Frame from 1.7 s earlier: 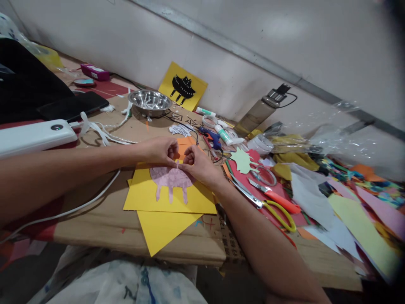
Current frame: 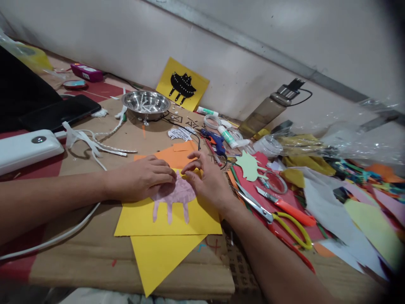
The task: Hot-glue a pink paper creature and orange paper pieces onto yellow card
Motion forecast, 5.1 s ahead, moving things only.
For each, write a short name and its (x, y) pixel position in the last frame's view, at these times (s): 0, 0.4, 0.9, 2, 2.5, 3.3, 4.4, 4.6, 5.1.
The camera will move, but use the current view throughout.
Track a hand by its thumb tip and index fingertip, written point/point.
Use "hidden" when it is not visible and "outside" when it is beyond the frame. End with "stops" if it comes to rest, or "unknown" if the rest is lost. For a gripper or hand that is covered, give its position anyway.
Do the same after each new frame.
left hand: (168, 184)/(176, 187) (166, 184)/(178, 187) (161, 188)/(177, 187) (165, 183)/(175, 183) (167, 184)/(175, 185) (164, 186)/(175, 185) (158, 183)/(171, 186) stops
right hand: (186, 173)/(187, 160) (188, 177)/(182, 168) (185, 178)/(179, 176) (188, 175)/(179, 168) (194, 174)/(184, 165) (194, 178)/(181, 175) (192, 181)/(178, 176) (192, 183)/(177, 178) (198, 179)/(185, 170)

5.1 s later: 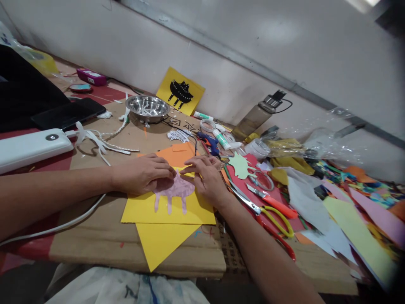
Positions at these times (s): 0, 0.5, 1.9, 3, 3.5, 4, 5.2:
blue hot glue gun: (211, 143) (211, 143) (211, 139) (217, 128) (225, 133) (219, 137) (211, 128)
left hand: (161, 179)/(174, 182) (156, 179)/(169, 179) (188, 170)/(189, 172) (224, 135)/(219, 137) (232, 148)/(224, 148) (224, 151)/(217, 151) (208, 143)/(214, 146)
right hand: (195, 175)/(183, 167) (193, 176)/(180, 164) (211, 144)/(216, 143) (224, 145)/(222, 140) (235, 149)/(239, 146) unknown

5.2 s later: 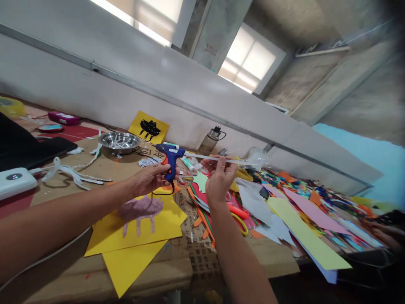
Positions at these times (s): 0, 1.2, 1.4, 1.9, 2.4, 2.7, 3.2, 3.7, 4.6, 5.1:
blue hot glue gun: (171, 156) (171, 155) (171, 154) (171, 154) (171, 154) (172, 157) (174, 160) (173, 160) (185, 162) (181, 173)
long translucent glue stick: (216, 159) (217, 164) (218, 164) (218, 164) (219, 164) (220, 164) (218, 170) (218, 172) (210, 170) (201, 169)
left hand: (170, 167)/(175, 168) (171, 168)/(175, 168) (171, 168)/(175, 168) (172, 168)/(175, 168) (171, 168)/(175, 168) (173, 170)/(174, 170) (175, 175)/(175, 175) (174, 177)/(176, 176) (169, 184)/(169, 184) (122, 175)/(123, 176)
right hand: (223, 156)/(223, 159) (220, 159)/(220, 164) (221, 160)/(221, 164) (221, 159)/(221, 164) (222, 160)/(222, 164) (221, 161)/(222, 165) (207, 162)/(210, 166) (203, 164)/(204, 167) (181, 168)/(180, 169) (174, 182)/(181, 180)

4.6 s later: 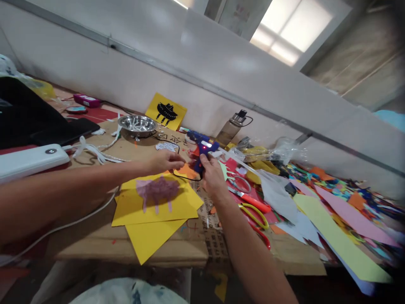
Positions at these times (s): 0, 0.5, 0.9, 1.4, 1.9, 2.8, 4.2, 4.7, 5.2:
blue hot glue gun: (204, 146) (197, 158) (195, 158) (192, 162) (195, 161) (209, 159) (224, 148) (199, 148) (196, 151)
long translucent glue stick: (233, 156) (221, 155) (217, 155) (211, 163) hidden hidden hidden hidden hidden
left hand: (186, 168)/(186, 168) (140, 156)/(141, 157) (130, 170)/(131, 169) (131, 171)/(133, 170) (131, 171)/(134, 170) (134, 170)/(135, 174) unknown
right hand: (200, 152)/(198, 154) (191, 167)/(198, 165) (190, 168)/(195, 167) (191, 166)/(193, 170) (198, 165)/(196, 168) (207, 162)/(211, 161) (224, 153)/(219, 156) (198, 151)/(202, 150) (196, 149)/(198, 148)

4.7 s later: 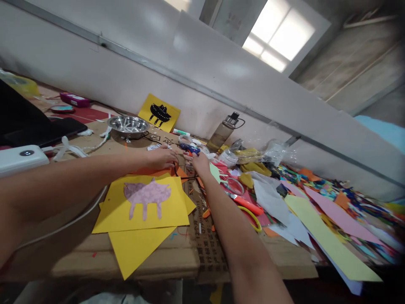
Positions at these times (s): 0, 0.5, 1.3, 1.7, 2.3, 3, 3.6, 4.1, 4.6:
blue hot glue gun: (192, 150) (188, 153) (185, 158) (185, 158) (185, 158) (185, 158) (190, 153) (194, 149) (180, 151)
long translucent glue stick: hidden hidden hidden hidden hidden hidden hidden (230, 158) (219, 149)
tiny pink paper piece: hidden hidden hidden (139, 162) (145, 169) (149, 169) (151, 157) (149, 155) (143, 152)
left hand: (174, 166)/(177, 167) (151, 163)/(154, 163) (122, 175)/(123, 177) (133, 160)/(134, 166) (148, 168)/(145, 180) (146, 170)/(147, 170) (151, 158)/(150, 159) (148, 155)/(147, 154) (141, 148)/(140, 149)
right hand: (191, 154)/(195, 153) (189, 151)/(191, 150) (149, 180)/(147, 180) (150, 175)/(149, 172) (146, 173)/(149, 177) (155, 170)/(158, 167) (189, 156)/(193, 153) (188, 161)/(187, 153) (177, 165)/(176, 160)

